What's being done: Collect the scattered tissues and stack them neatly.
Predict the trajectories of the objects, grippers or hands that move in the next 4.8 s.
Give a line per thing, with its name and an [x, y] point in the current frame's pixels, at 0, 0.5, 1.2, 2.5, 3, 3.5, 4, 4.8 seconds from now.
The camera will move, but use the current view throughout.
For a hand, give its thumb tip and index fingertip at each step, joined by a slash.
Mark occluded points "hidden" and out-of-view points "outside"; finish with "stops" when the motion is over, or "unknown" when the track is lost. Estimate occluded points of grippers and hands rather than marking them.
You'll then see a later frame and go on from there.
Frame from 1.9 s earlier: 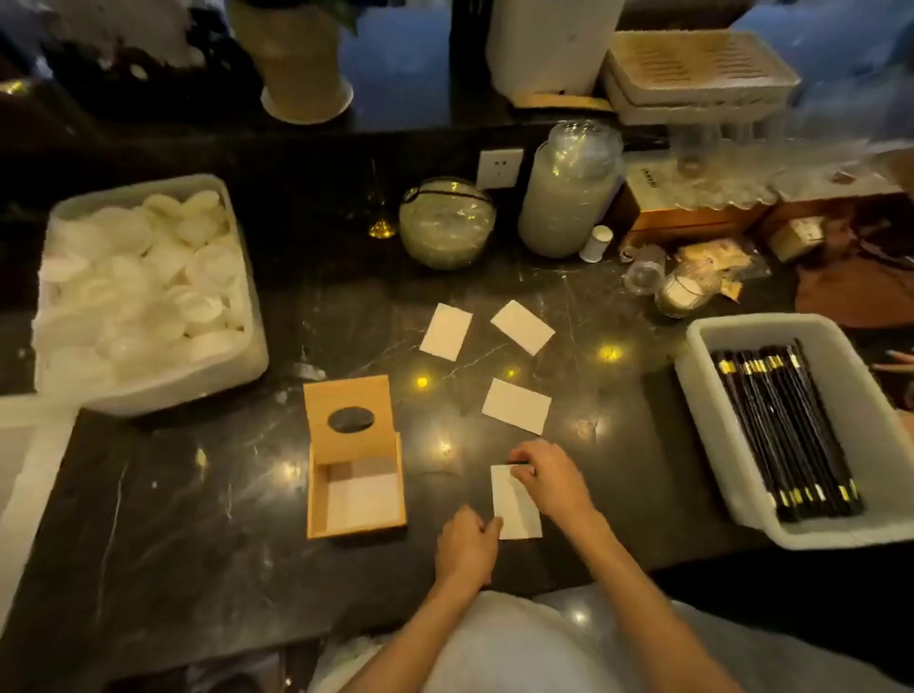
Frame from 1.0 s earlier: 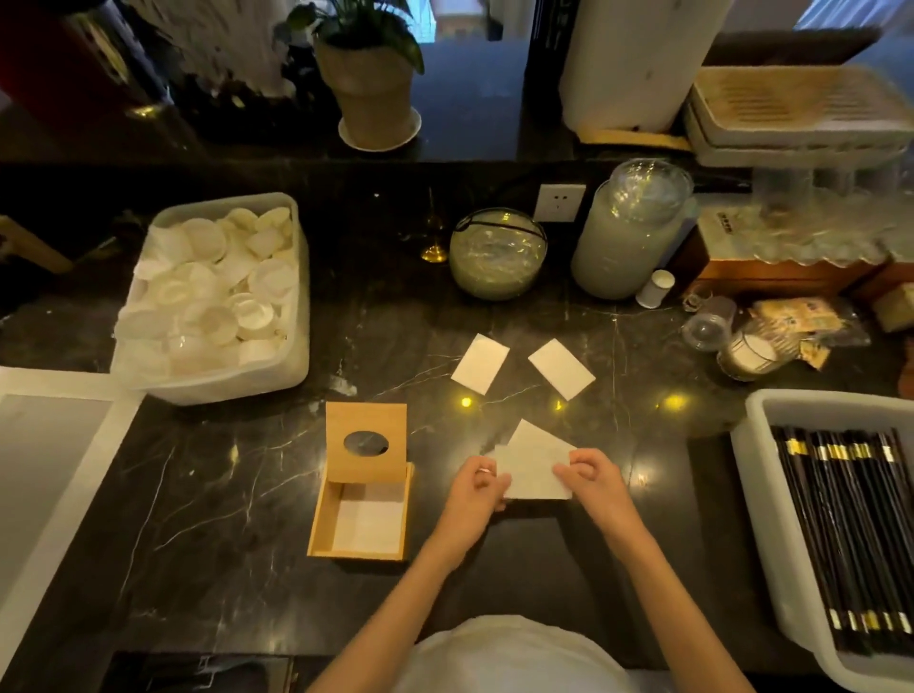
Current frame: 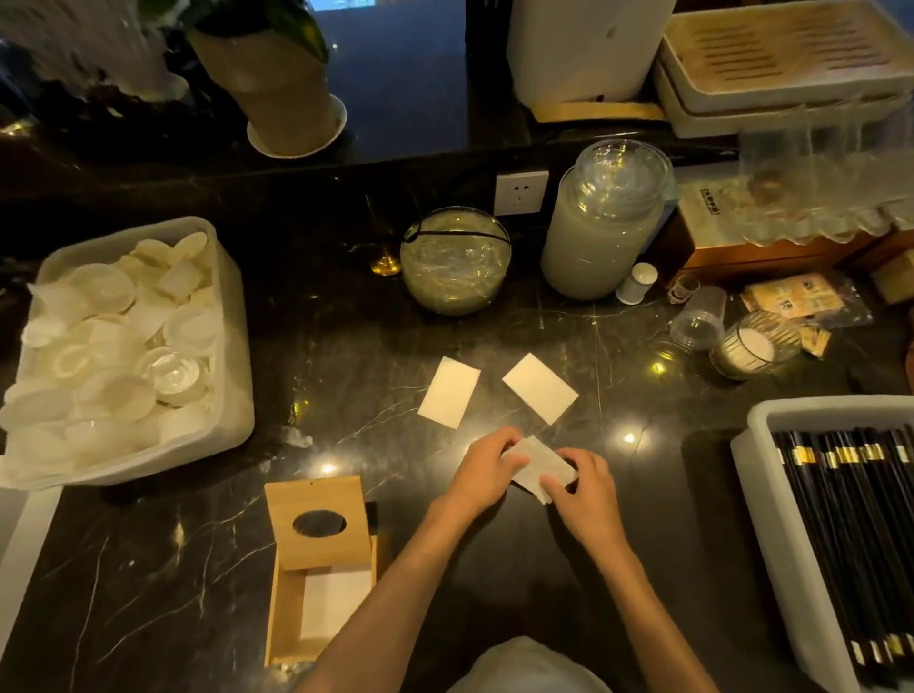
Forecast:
white folded tissue: [538, 467] [544, 385] [471, 374] [521, 586] [520, 596] [516, 586] [512, 577] [507, 620]
left hand: [523, 456]/[521, 457] [531, 375]/[522, 353] [467, 392]/[445, 371] [491, 595]/[502, 583] [490, 603]/[505, 594] [494, 599]/[502, 568] [497, 598]/[491, 557] [481, 611]/[476, 589]
right hand: [546, 480]/[554, 457] [555, 382]/[557, 367] [487, 368]/[485, 350] [547, 592]/[546, 581] [548, 600]/[536, 588] [536, 602]/[545, 535] [529, 605]/[545, 529] [534, 606]/[523, 586]

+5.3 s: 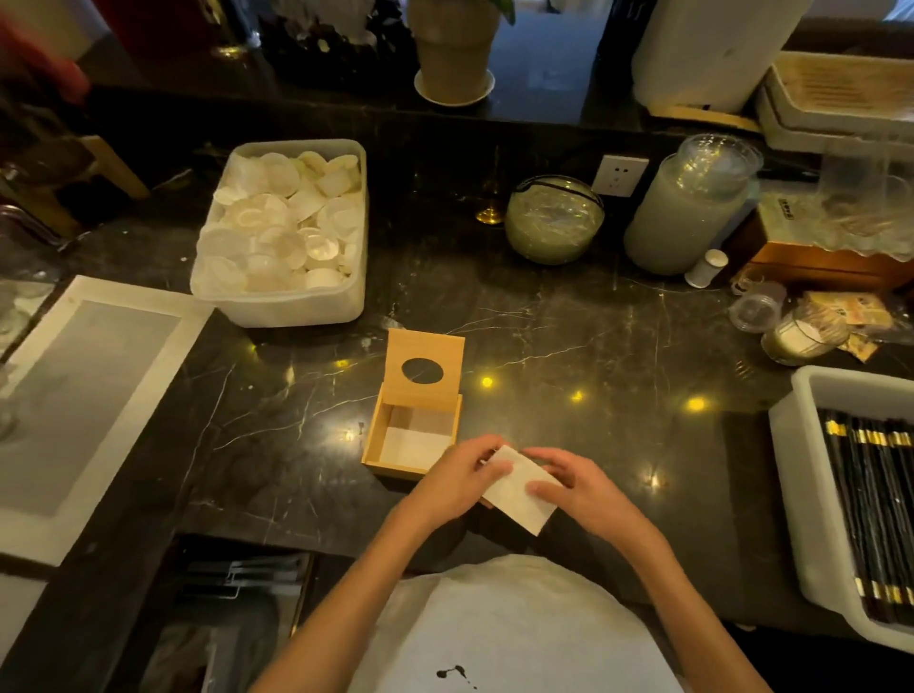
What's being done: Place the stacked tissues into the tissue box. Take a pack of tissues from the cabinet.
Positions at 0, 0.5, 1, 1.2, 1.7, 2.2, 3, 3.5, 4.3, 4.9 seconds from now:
white folded tissue: [520, 489] [473, 417] [409, 426] [409, 441] [404, 449] [401, 448] [396, 443] [407, 447] stops
wooden tissue box: [416, 419] [416, 421] [426, 422] [429, 423] [433, 426] [437, 426] [442, 426] [443, 429] [440, 424] [436, 398]
left hand: [509, 460]/[516, 453] [371, 412]/[371, 385] [372, 462]/[385, 395] [368, 464]/[381, 399] [376, 465]/[386, 397] [375, 463]/[386, 397] [373, 463]/[385, 403] [374, 460]/[383, 403] [372, 425]/[379, 408] [377, 580]/[352, 528]
right hand: [528, 483]/[518, 455] [470, 424]/[466, 405] [424, 413]/[409, 403] [418, 430]/[406, 413] [411, 446]/[405, 428] [398, 446]/[404, 420] [376, 445]/[394, 419] [421, 430]/[435, 416] [447, 435]/[427, 432] [429, 576]/[451, 526]

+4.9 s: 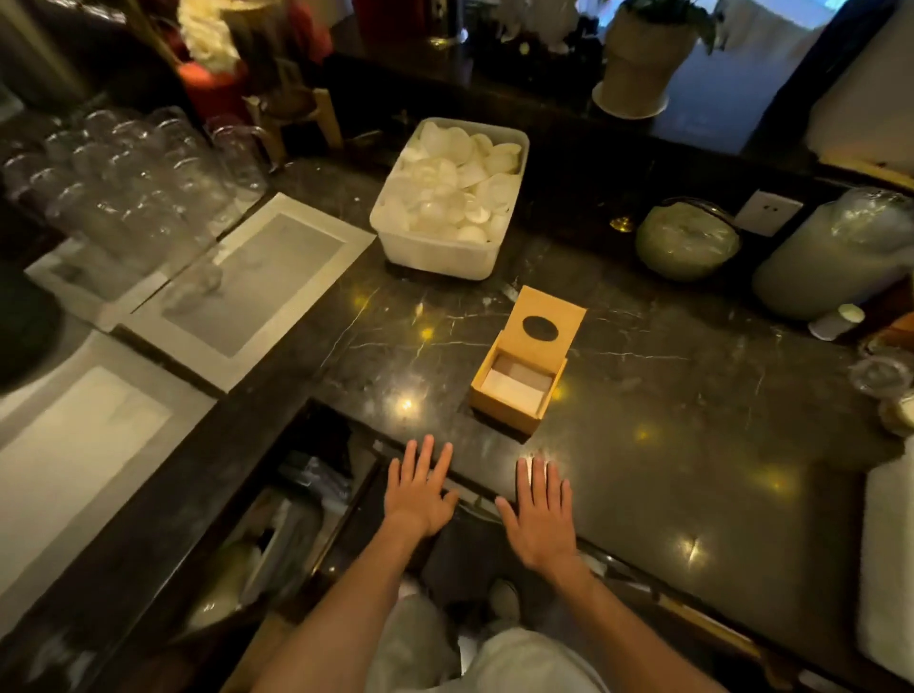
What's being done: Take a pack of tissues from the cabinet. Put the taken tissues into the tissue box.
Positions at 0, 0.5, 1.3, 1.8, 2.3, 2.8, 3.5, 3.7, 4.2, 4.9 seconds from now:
thick pack of white tissues: hidden hidden hidden hidden [359, 471] [335, 575] [412, 572] [476, 530] [615, 429] [622, 445]
left hand: [456, 486]/[446, 440] [370, 571]/[360, 542] [353, 487]/[355, 489] unknown
right hand: [502, 496]/[525, 469] [392, 584]/[397, 549] [369, 483]/[375, 467] unknown

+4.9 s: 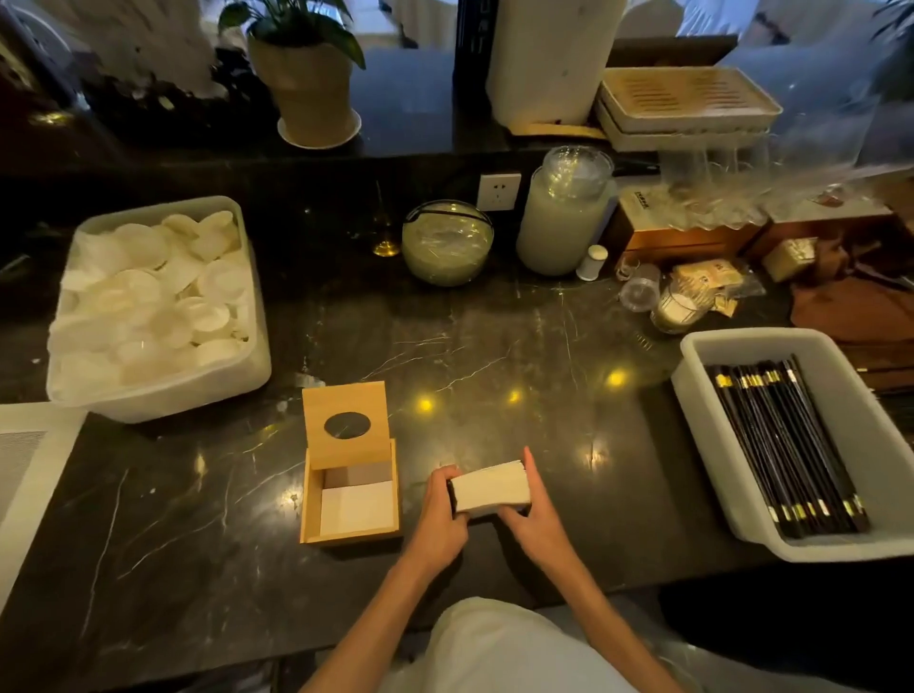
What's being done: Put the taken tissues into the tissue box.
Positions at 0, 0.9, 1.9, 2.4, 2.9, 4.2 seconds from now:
thick pack of white tissues: [490, 489] [503, 491] [369, 453] [344, 497] [353, 504] [355, 506]
left hand: [469, 513]/[461, 474] [489, 496]/[479, 474] [293, 473]/[285, 447] [311, 548]/[304, 468] stops
right hand: [495, 508]/[526, 452] [524, 493]/[519, 466] [356, 462]/[358, 439] [337, 501]/[323, 469] [345, 508]/[340, 478] [361, 490]/[342, 471]

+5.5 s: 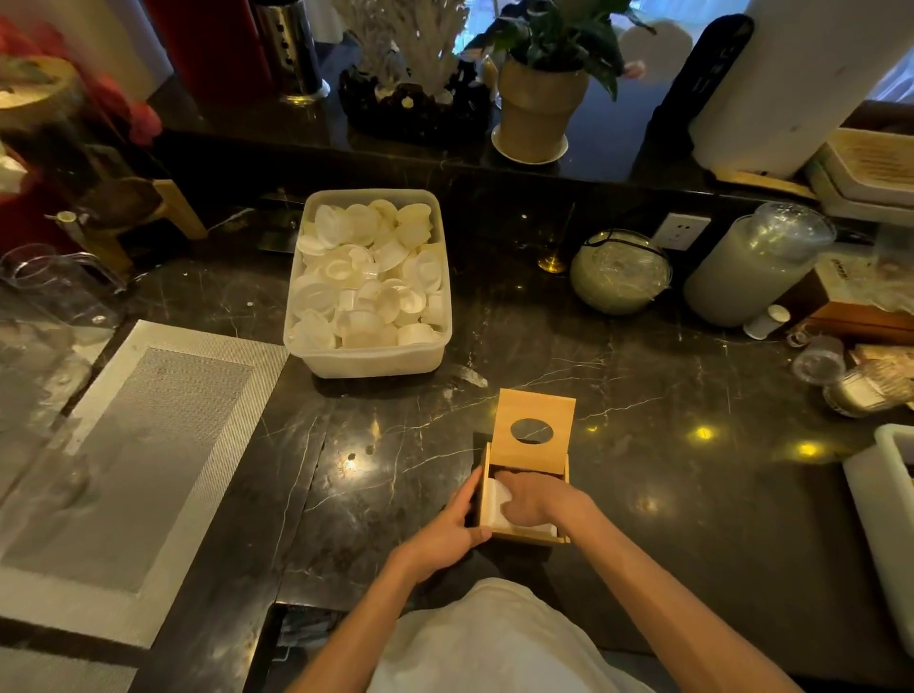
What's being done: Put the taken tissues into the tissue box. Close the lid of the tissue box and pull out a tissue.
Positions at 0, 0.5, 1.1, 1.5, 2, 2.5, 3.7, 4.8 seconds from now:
wooden tissue box: [527, 480] [527, 480] [527, 480] [527, 480] [527, 480] [527, 480] [524, 495] [521, 498]
left hand: [490, 535]/[485, 463] [500, 494]/[506, 465] [499, 519]/[497, 486] [497, 519]/[496, 486] [499, 520]/[498, 483] [501, 510]/[502, 471] [505, 496]/[488, 442] [494, 499]/[484, 455]
right hand: [508, 508]/[497, 481] [549, 507]/[544, 479] [550, 526]/[546, 492] [546, 526]/[543, 490] [541, 527]/[540, 486] [543, 523]/[539, 476] [554, 497]/[575, 454] [526, 501]/[514, 485]

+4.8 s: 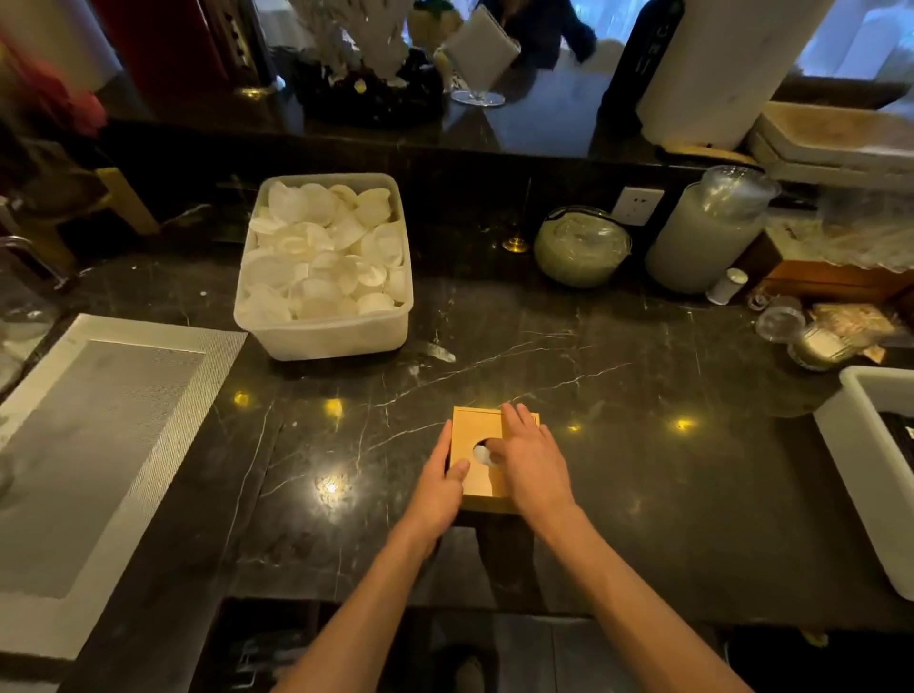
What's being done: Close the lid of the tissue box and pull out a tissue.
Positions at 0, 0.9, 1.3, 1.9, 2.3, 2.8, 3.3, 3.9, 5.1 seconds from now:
left hand: [463, 462]/[451, 419] [462, 460]/[452, 419] [462, 458]/[452, 419] [461, 460]/[451, 419] [462, 459]/[452, 418] [463, 456]/[454, 410] [497, 444]/[496, 446] [486, 437]/[486, 444] [490, 434]/[487, 440]
right hand: [497, 462]/[484, 448] [497, 455]/[491, 440] [489, 453]/[490, 451] [477, 452]/[484, 456] [497, 454]/[498, 456] [505, 448]/[508, 448] [510, 443]/[509, 442] [511, 443]/[505, 455] [506, 441]/[507, 454]

